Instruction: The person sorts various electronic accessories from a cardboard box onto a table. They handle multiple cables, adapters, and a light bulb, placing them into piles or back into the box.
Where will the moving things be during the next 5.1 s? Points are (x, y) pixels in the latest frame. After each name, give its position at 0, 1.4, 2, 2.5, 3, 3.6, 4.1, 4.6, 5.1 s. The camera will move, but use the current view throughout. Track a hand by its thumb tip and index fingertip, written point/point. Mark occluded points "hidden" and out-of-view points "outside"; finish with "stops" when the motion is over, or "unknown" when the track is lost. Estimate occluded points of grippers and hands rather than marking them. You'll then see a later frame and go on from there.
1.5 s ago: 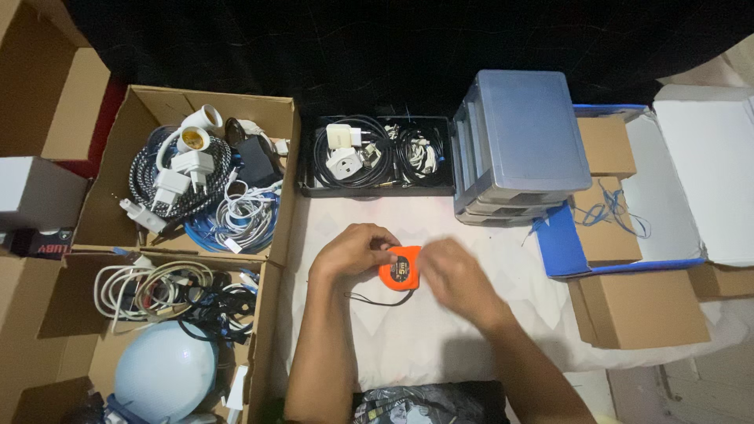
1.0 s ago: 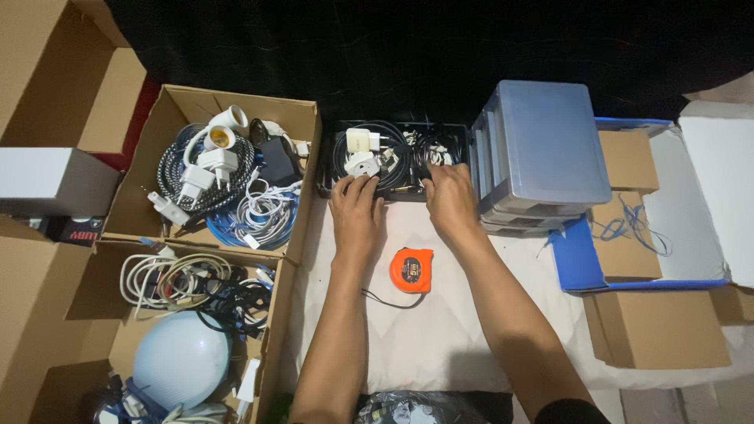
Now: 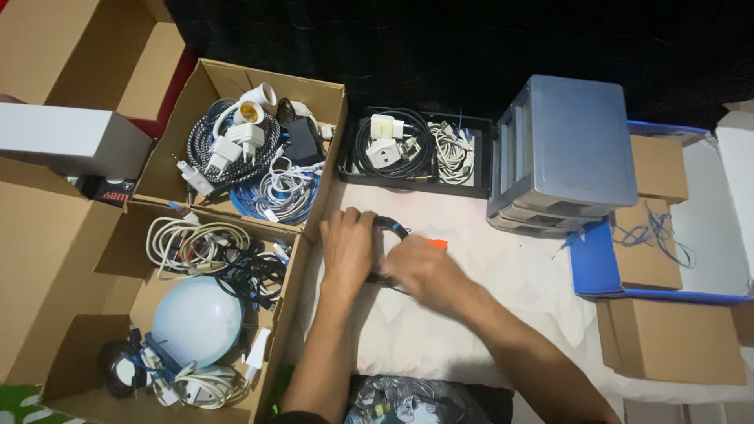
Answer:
thick black cable coil: (392, 145) (393, 143) (391, 149) (371, 296) stops
white universal plug adapter: (383, 153) (383, 153) (383, 153) (383, 153) (383, 153) (383, 152) (393, 191) (403, 220) (404, 221)
cream USB charger: (383, 126) (383, 126) (383, 126) (383, 126) (383, 126) (384, 127) (427, 201) (433, 224) (433, 221)
left hand: (367, 230)/(370, 215) (406, 168)/(412, 147) (404, 210)/(403, 180) (373, 221)/(372, 210) (373, 183)/(370, 155) (374, 155)/(373, 140) (380, 192)/(382, 174) (392, 212)/(403, 203) (407, 169)/(416, 156)
right hand: (392, 272)/(388, 270) (419, 145)/(425, 150) (422, 157)/(426, 143) (379, 266)/(382, 262) (405, 172)/(404, 161) (395, 127)/(400, 124) (443, 195)/(449, 191) (452, 208)/(453, 203) (436, 173)/(448, 160)

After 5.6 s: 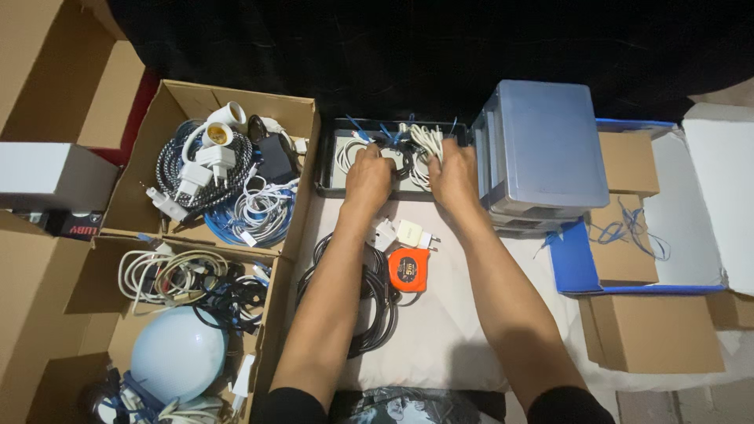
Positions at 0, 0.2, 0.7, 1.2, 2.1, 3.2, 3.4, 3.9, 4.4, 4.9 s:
small black cable coil with blue tie: (396, 159) (395, 149) (385, 178) (435, 231) (447, 246) stops
bunch of white cable coils: (426, 145) (434, 136) (453, 215) (447, 295) (426, 337) stops
white USB cable coil with blue tie: (352, 153) (352, 153) (352, 153) (352, 153) (362, 151) (366, 170) (385, 197) (424, 232) (456, 312) hidden
white and black cable coil: hidden (426, 168) (426, 168) (426, 168) (422, 153) (432, 202) (427, 266) (460, 325) (490, 348) (454, 375)
left hand: (383, 174)/(391, 169) (389, 169)/(393, 160) (381, 202)/(379, 190) (420, 263)/(429, 250) (372, 171)/(366, 163) (367, 194)/(366, 191) (377, 231)/(380, 220) (405, 261)/(412, 257) (433, 334)/(445, 326) (424, 360)/(437, 345)
right hand: (432, 158)/(439, 150) (439, 151)/(446, 145) (460, 237)/(468, 225) (454, 329)/(457, 321) (405, 178)/(417, 170) (440, 216)/(448, 204) (446, 285)/(448, 274) (470, 329)/(472, 320) (494, 357)/(499, 344) (456, 330)/(461, 322)

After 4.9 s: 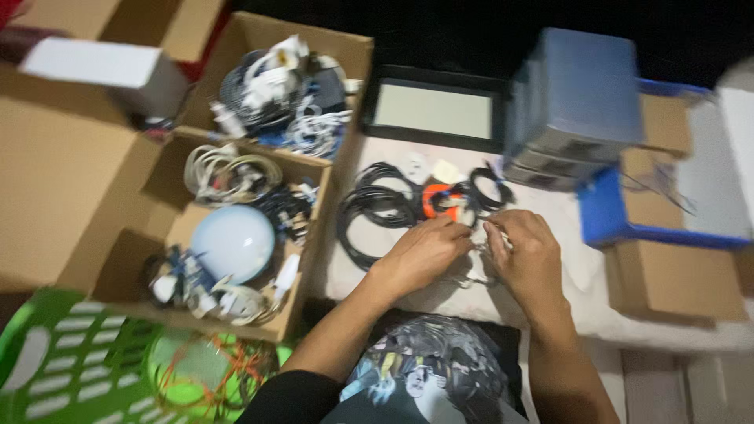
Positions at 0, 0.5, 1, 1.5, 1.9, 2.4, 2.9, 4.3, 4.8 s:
tangled black cable bundle: (283, 210) (283, 210) (283, 210) (270, 203) (270, 164) (377, 181) hidden (370, 217) (370, 217)
white RCA cable coil: (210, 171) (210, 171) (210, 171) (210, 171) (210, 171) (210, 171) (207, 162) (360, 189) (366, 184)
beige cable coil: (251, 178) (251, 178) (251, 178) (251, 178) (251, 178) (251, 178) (251, 178) (393, 188) (389, 168)
left hand: (453, 258)/(467, 247) (315, 254)/(326, 232) (203, 231)/(211, 202) (218, 231)/(208, 199) (251, 205)/(207, 146) (327, 218)/(345, 169) (200, 179)/(177, 146) (357, 177)/(366, 167) (287, 190)/(293, 181)
right hand: (487, 227)/(492, 220) (336, 217)/(333, 203) (259, 224)/(258, 192) (259, 196)/(255, 183) (268, 146)/(265, 135) (388, 152)/(389, 140) (267, 175)/(258, 159) (389, 167)/(393, 162) (378, 154)/(379, 139)

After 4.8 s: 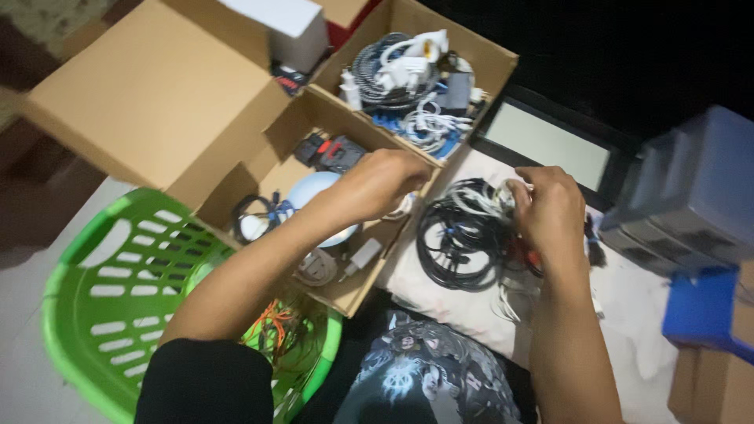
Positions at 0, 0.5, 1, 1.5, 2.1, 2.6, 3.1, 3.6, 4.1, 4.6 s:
black and blue cable bundle: (259, 218) (259, 218) (272, 230) (276, 233) (302, 226) (494, 215) (495, 203) (490, 214) stops
white coiled cable with blue tie: hidden hidden (289, 256) (289, 255) (343, 207) (517, 223) (547, 231) hidden hidden hidden
large pale blue light bulb: (318, 203) (318, 203) (318, 203) (318, 203) (318, 203) (318, 203) (318, 203) (318, 203) (324, 208) (336, 186)
left hand: (414, 189)/(422, 183) (284, 201)/(301, 191) (261, 208)/(268, 203) (266, 211)/(281, 199) (298, 208)/(314, 178) (463, 212)/(476, 201) (485, 164)/(494, 157) (408, 158)/(411, 157) (320, 201)/(309, 173) (321, 196)/(316, 144)
right hand: (514, 187)/(521, 173) (393, 188)/(393, 187) (327, 203)/(325, 192) (282, 241)/(300, 215) (348, 202)/(346, 192) (535, 218)/(545, 193) (577, 222)/(581, 204) (545, 176)/(551, 163) (338, 217)/(352, 175) (345, 199)/(365, 171)

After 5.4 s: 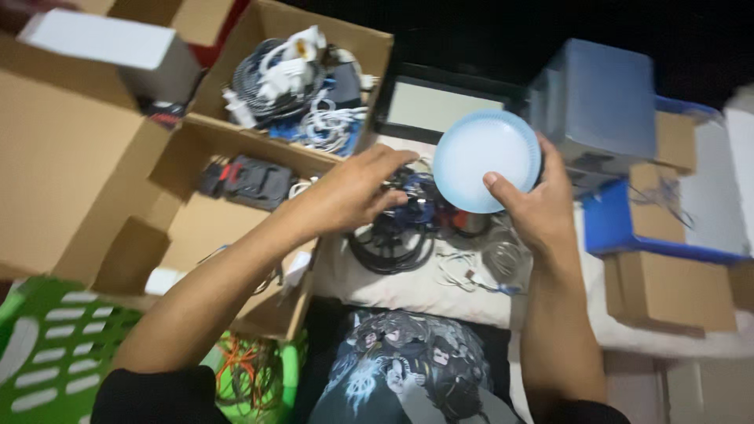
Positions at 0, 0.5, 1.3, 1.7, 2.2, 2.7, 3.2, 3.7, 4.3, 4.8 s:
large pale blue light bulb: (487, 161) (496, 197) (464, 178) (466, 193) stops
black and red tool battery: (256, 183) (256, 183) (256, 183) (256, 183) (228, 184) (221, 188) (358, 108) (381, 131) (374, 141) (368, 143)
small black power adapter: (213, 178) (213, 178) (213, 178) hidden hidden hidden (202, 182) (258, 170) (314, 185) (320, 188)
left hand: (405, 201)/(416, 155) (440, 221)/(462, 189) (301, 159)/(302, 141) (187, 186)/(198, 167) (199, 191)/(203, 175) (203, 198)/(199, 179) (196, 197)/(188, 174) (258, 193)/(255, 157) (308, 206)/(308, 175) (316, 210)/(312, 179)
right hand: (485, 179)/(530, 136) (516, 198)/(511, 199) (441, 177)/(457, 155) (269, 211)/(261, 186) (246, 209)/(234, 167) (217, 214)/(230, 165) (350, 135)/(363, 75) (381, 140)/(395, 124) (372, 158)/(381, 132) (345, 159)/(369, 134)

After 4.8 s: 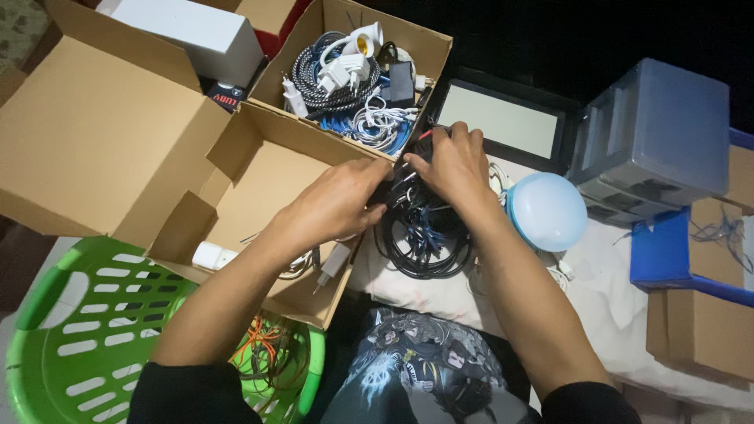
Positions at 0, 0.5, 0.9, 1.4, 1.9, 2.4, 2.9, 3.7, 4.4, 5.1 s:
black and red tool battery: (426, 147) (435, 151) (445, 155) stops
small black power adapter: (389, 188) hidden hidden hidden hidden hidden hidden (431, 193) (431, 193) hidden
small white cable coil: (336, 204) (336, 204) (336, 204) (336, 204) (325, 224) (322, 214) (435, 176) (544, 214) hidden hidden
cream cable coil with white plug: (297, 263) (297, 263) (297, 263) (297, 263) (276, 260) (266, 254) (280, 225) (494, 258) (508, 263) (473, 251)
left hand: (381, 210)/(383, 179) (399, 217)/(414, 193) (407, 197)/(430, 174) (293, 217)/(297, 201) (288, 281)/(300, 223) (273, 266)/(288, 238) (278, 251)/(285, 215) (459, 291)/(494, 281) (480, 294)/(497, 285) (299, 229)/(302, 223)
right hand: (409, 162)/(436, 140) (447, 135)/(462, 137) (453, 130)/(469, 120) (341, 206)/(331, 201) (324, 203)/(322, 193) (327, 198)/(324, 193) (457, 164)/(454, 151) (552, 215)/(549, 199) (543, 270)/(552, 250) (369, 267)/(357, 254)

